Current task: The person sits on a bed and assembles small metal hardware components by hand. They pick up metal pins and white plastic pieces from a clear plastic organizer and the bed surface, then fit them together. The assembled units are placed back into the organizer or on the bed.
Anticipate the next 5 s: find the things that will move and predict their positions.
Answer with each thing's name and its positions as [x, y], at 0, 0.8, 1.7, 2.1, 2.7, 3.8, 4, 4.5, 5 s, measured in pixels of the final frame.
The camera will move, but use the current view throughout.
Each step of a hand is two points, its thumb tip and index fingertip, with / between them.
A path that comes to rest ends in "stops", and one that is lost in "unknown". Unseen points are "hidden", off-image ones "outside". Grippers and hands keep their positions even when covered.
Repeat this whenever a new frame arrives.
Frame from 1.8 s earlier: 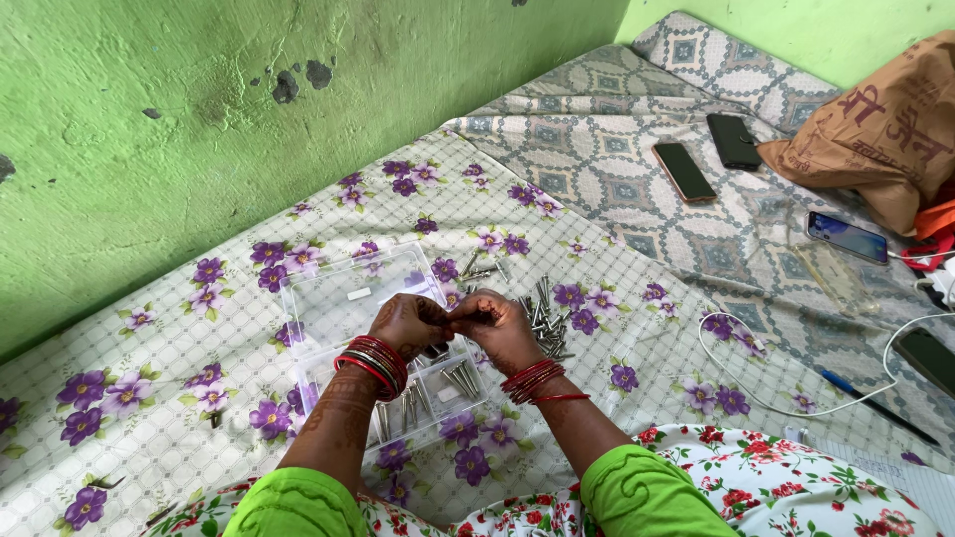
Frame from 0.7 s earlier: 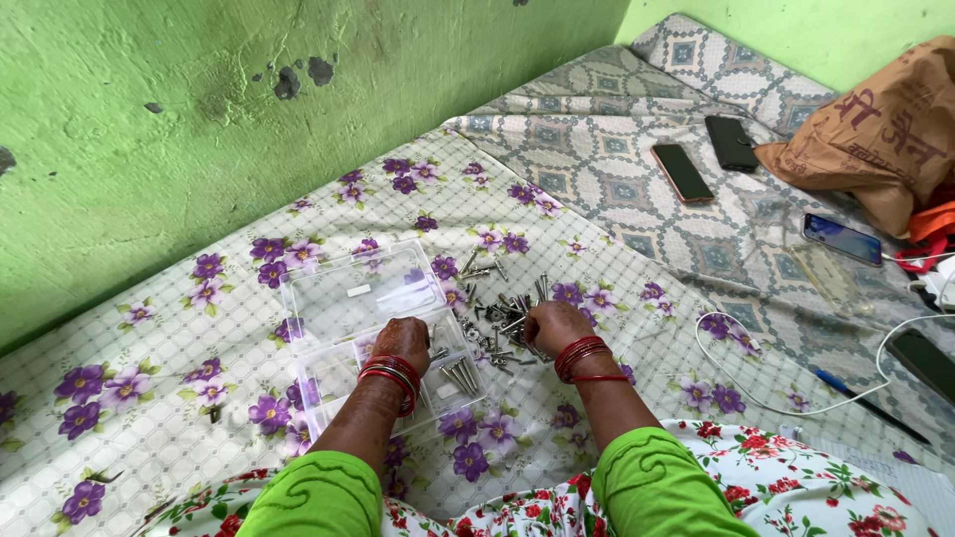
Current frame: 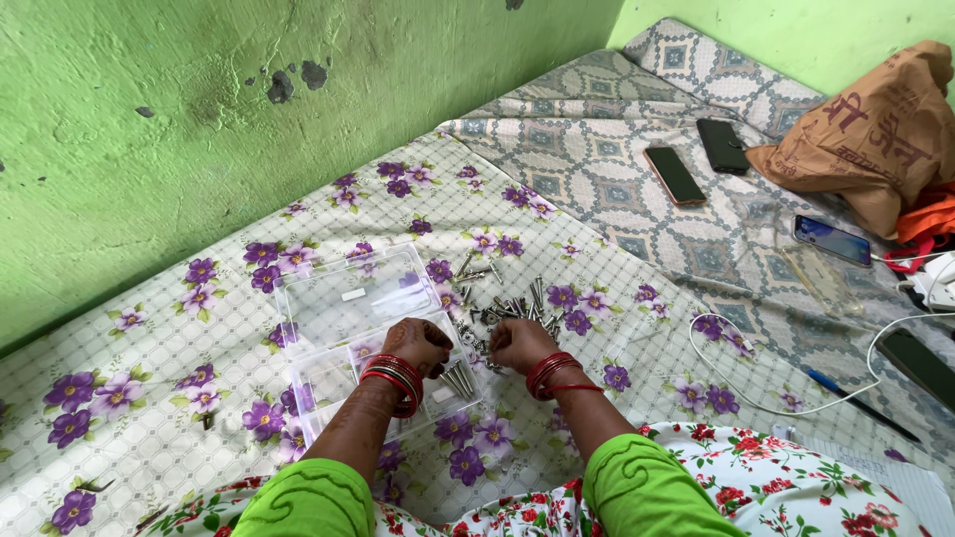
small metal pin: [489, 349] [457, 335] [454, 331] [445, 334] hidden hidden hidden hidden hidden
left hand: [448, 352]/[449, 347] [458, 340]/[451, 332] [458, 327]/[450, 319] [439, 330]/[437, 325] [417, 365]/[424, 361] [401, 379]/[405, 375] [402, 374]/[406, 374] [408, 367]/[408, 370] [408, 367]/[412, 372]
right hand: [491, 359]/[490, 347] [465, 335]/[461, 329] [462, 331]/[457, 332] [451, 336]/[451, 337] [456, 351]/[452, 350] [518, 310]/[513, 306] [501, 328]/[495, 325] [493, 336]/[489, 337] [504, 334]/[500, 336]

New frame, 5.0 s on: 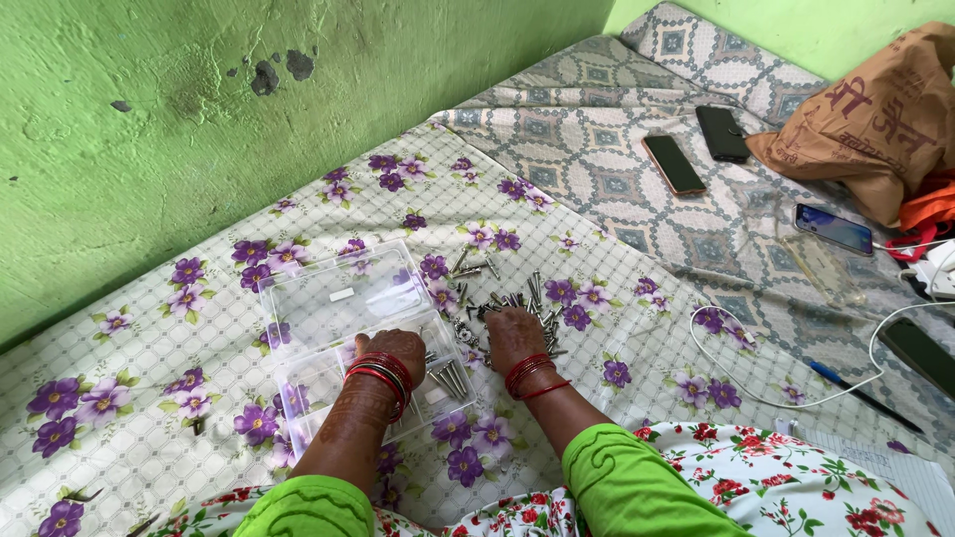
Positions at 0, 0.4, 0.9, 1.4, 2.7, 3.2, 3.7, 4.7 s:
left hand: [403, 366]/[407, 371] [404, 363]/[410, 365] [430, 336]/[430, 326] [433, 334]/[428, 329] [436, 333]/[424, 333] [429, 330]/[420, 323] [422, 337]/[417, 330] [347, 332]/[345, 327]
right hand: [500, 330]/[496, 332] [488, 324]/[484, 323] [443, 333]/[444, 320] [441, 331]/[442, 322] [438, 339]/[439, 329] [430, 336]/[432, 326] [425, 346]/[426, 333] [426, 340]/[430, 335]

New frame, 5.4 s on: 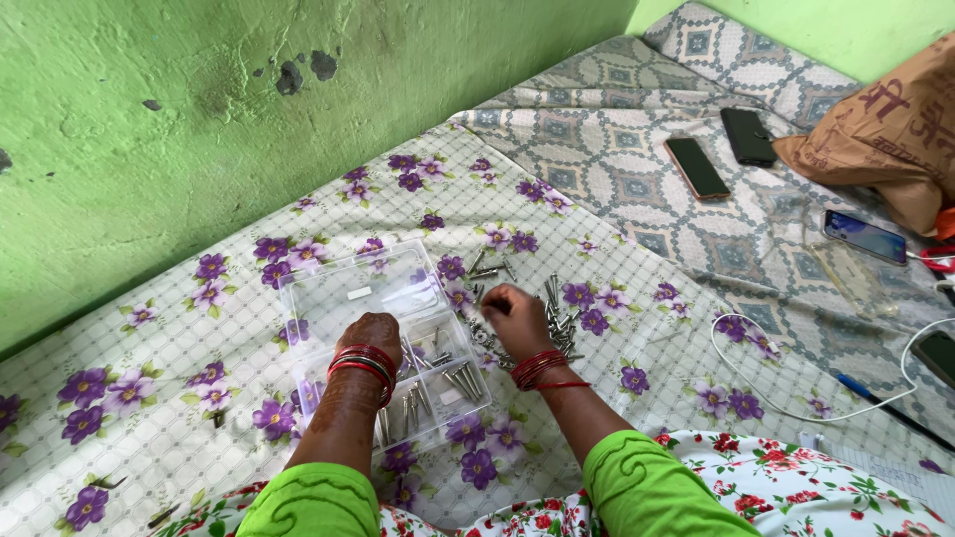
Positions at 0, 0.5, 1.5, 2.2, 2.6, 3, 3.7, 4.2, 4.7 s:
small metal pin: hidden hidden hidden hidden [477, 323] [458, 317] [455, 316] stops
left hand: [384, 339]/[386, 336] [430, 346]/[438, 347] [436, 351]/[451, 346] [433, 355]/[451, 348] [455, 339]/[464, 331] [462, 328]/[454, 328] [455, 318]/[450, 320] stops
right hand: [483, 309]/[483, 305] [502, 316]/[489, 302] [490, 331]/[485, 324] [499, 332]/[496, 339] [484, 324]/[482, 313] [460, 324]/[459, 303] [461, 320]/[461, 303] stops

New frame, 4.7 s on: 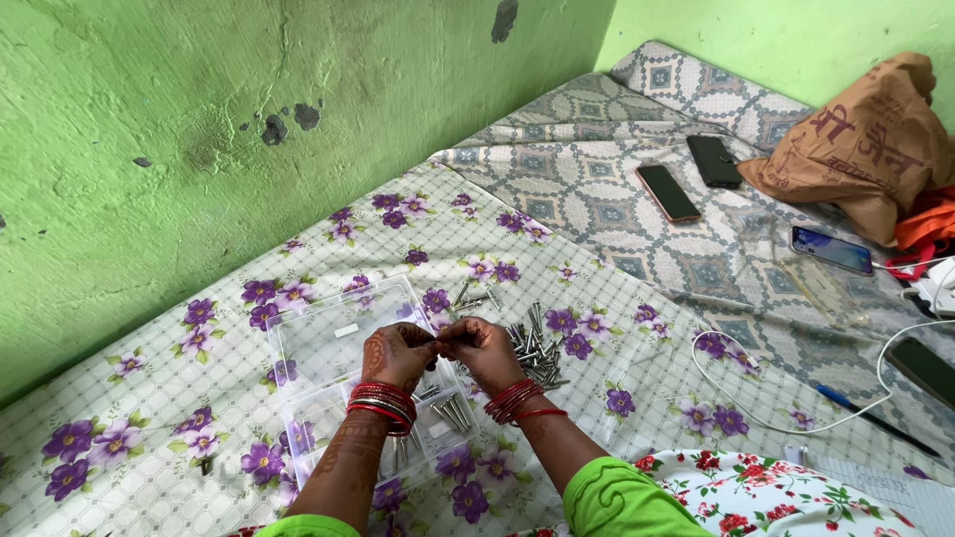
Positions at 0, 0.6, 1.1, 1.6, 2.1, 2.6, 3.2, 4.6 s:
left hand: [439, 346]/[431, 347] [423, 348]/[420, 342] [369, 375]/[367, 373] [388, 361]/[399, 358] [409, 363]/[418, 357] [438, 365]/[434, 355] [453, 354]/[448, 345] [399, 388]/[393, 383]
right hand: [443, 345]/[443, 336] [445, 350]/[447, 334] [494, 318]/[495, 312] [488, 360]/[483, 365] [493, 365]/[485, 367] [458, 347]/[455, 345] [458, 339]/[451, 348] [486, 349]/[481, 345]

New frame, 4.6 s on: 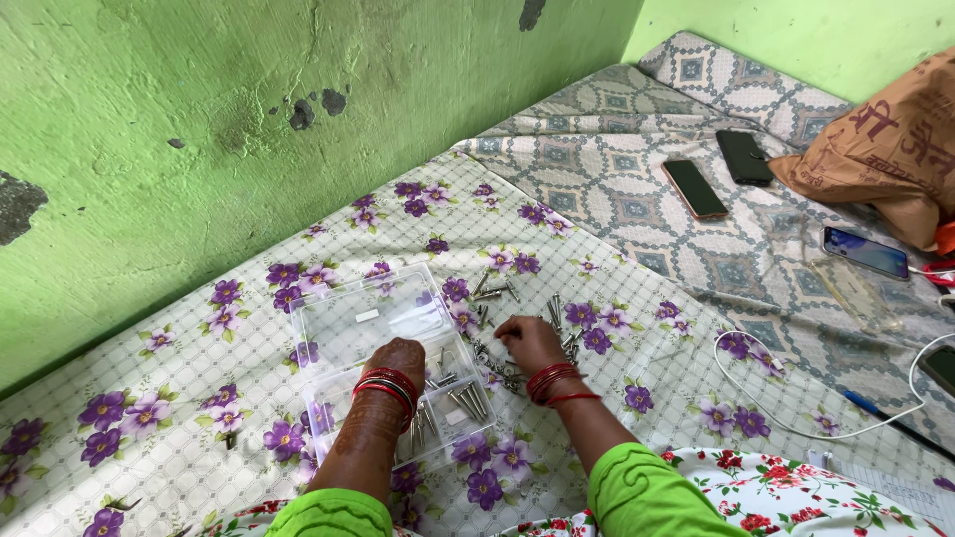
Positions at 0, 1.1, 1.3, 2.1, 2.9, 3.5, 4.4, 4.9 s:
left hand: [416, 372]/[410, 368] [445, 354]/[450, 344] [459, 351]/[456, 337] [472, 336]/[471, 327] [479, 337]/[477, 326] [436, 336]/[442, 334] [401, 369]/[405, 368] [408, 369]/[414, 363]
right hand: [503, 338]/[497, 334] [485, 346]/[483, 338] [479, 342]/[471, 337] [480, 335]/[475, 332] [487, 327]/[472, 325] [475, 325]/[464, 331] [497, 345]/[466, 322] [494, 352]/[483, 354]

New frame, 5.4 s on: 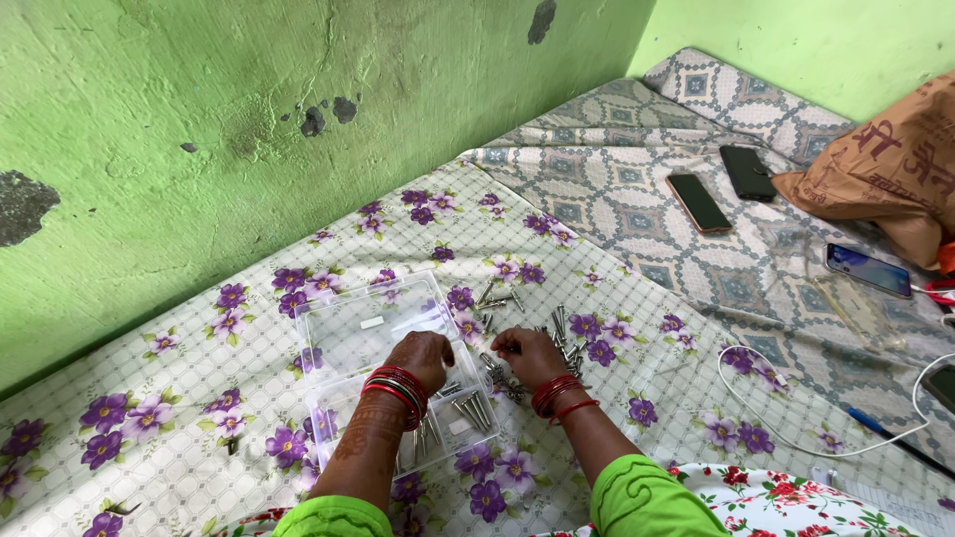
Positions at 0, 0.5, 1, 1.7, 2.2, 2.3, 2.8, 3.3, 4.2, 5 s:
small metal pin: [494, 351] [472, 343] [477, 334] [472, 335] [467, 340] hidden hidden hidden hidden hidden
left hand: [429, 370]/[448, 365] [471, 353]/[465, 339] [476, 342]/[473, 334] [475, 339]/[469, 327] [468, 341]/[469, 331] [448, 341]/[452, 337] [399, 379]/[402, 375] [418, 372]/[421, 368] [435, 367]/[448, 364] [489, 350]/[478, 337]
right hand: [500, 354]/[496, 349] [482, 341]/[479, 338] [488, 334]/[483, 332] [485, 335]/[479, 336] [476, 334]/[468, 348] [472, 340]/[463, 352] [534, 300]/[530, 305] [530, 350]/[527, 351] [520, 366]/[518, 371] [493, 344]/[491, 336]

